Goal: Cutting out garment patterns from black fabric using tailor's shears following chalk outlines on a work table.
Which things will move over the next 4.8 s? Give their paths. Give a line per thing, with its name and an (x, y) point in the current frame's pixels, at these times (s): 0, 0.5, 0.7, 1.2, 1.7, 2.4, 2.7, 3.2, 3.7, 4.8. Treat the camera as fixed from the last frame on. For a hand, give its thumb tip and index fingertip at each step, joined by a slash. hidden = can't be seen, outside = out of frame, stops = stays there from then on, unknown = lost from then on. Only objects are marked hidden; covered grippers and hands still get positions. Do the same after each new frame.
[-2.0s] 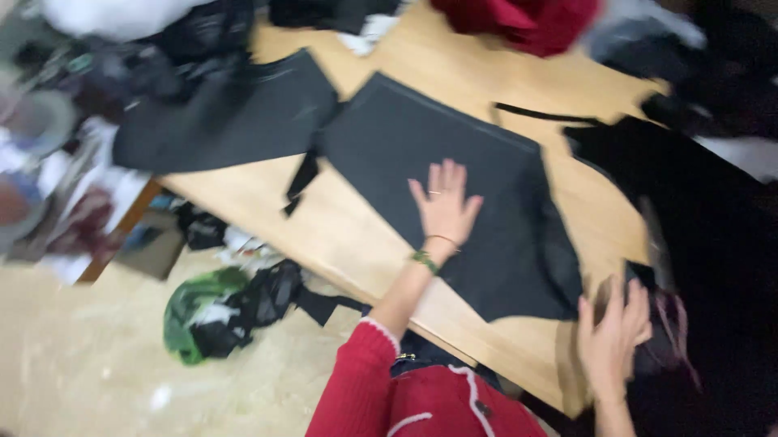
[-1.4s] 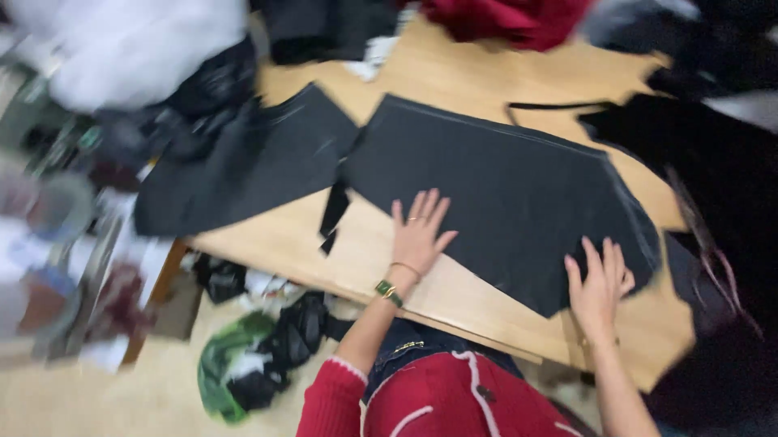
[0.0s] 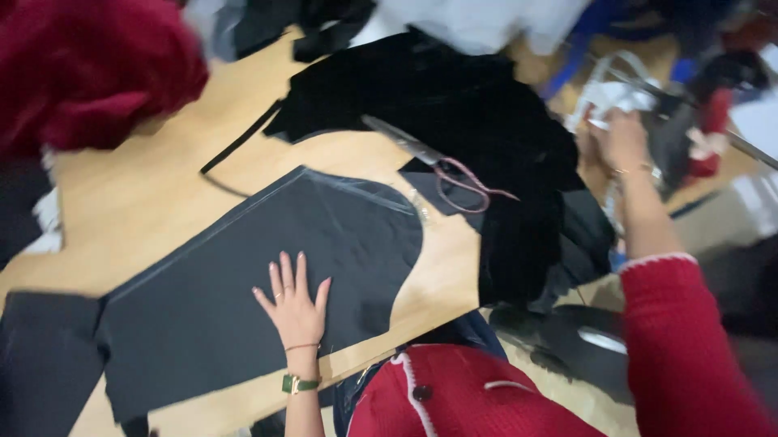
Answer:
black fabric sleeve piece with chalk lines: (255, 291) (255, 291) (255, 291) (255, 291) (255, 291) (255, 291) (255, 291) (248, 310) (234, 329) (232, 327)
white tailor's chalk: hidden hidden (600, 121) (359, 216) (318, 218) (339, 209) (332, 217) (372, 244) (322, 247) (383, 283)
left hand: (328, 281)/(300, 255) (306, 297)/(279, 270) (306, 297)/(277, 272) (312, 303)/(284, 277) (320, 249)/(305, 215) (314, 243)/(300, 208) (314, 242)/(300, 209) (306, 208)/(289, 184) (304, 278)/(307, 266) (299, 257)/(304, 246)
right hand: (588, 122)/(604, 120) (602, 127)/(608, 122) (602, 111)/(606, 106) (352, 224)/(346, 214) (312, 225)/(314, 225) (326, 215)/(337, 216) (327, 225)/(332, 229) (361, 249)/(360, 238) (312, 252)/(308, 249) (371, 290)/(370, 285)

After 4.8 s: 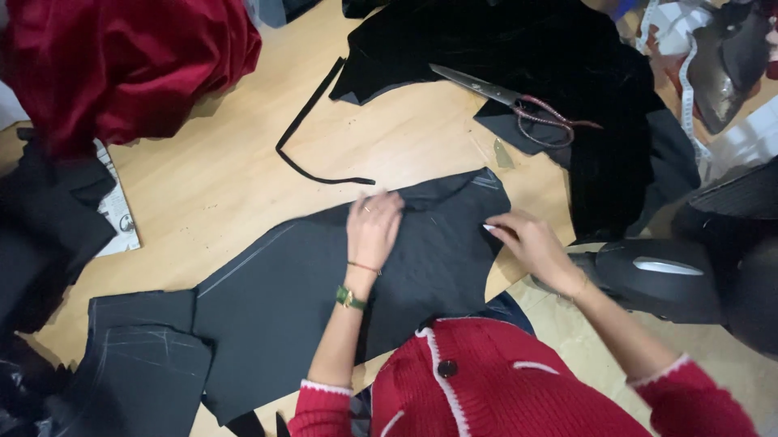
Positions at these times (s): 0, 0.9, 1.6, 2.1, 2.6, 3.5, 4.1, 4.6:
black fabric sleeve piece with chalk lines: (334, 297) (346, 271) stops
tailor's shears with reddish handles: (514, 101) (514, 101) (513, 104) (545, 140) (561, 252) (547, 237) (561, 238) (586, 126)
white tailor's chalk: (489, 227) (524, 193) stops
left hand: (399, 214)/(403, 203) (531, 215)/(513, 180) (450, 209)/(426, 182) (498, 214)/(493, 194) (489, 206)/(486, 202) (492, 203)/(488, 200) (493, 203)/(488, 201) (507, 206)/(492, 196)
right hand: (491, 231)/(485, 228) (532, 194)/(528, 188) (552, 135)/(549, 98) (575, 187)/(572, 154) (588, 262)/(549, 265) (555, 246)/(532, 251) (564, 229)/(558, 259) (581, 157)/(597, 112)

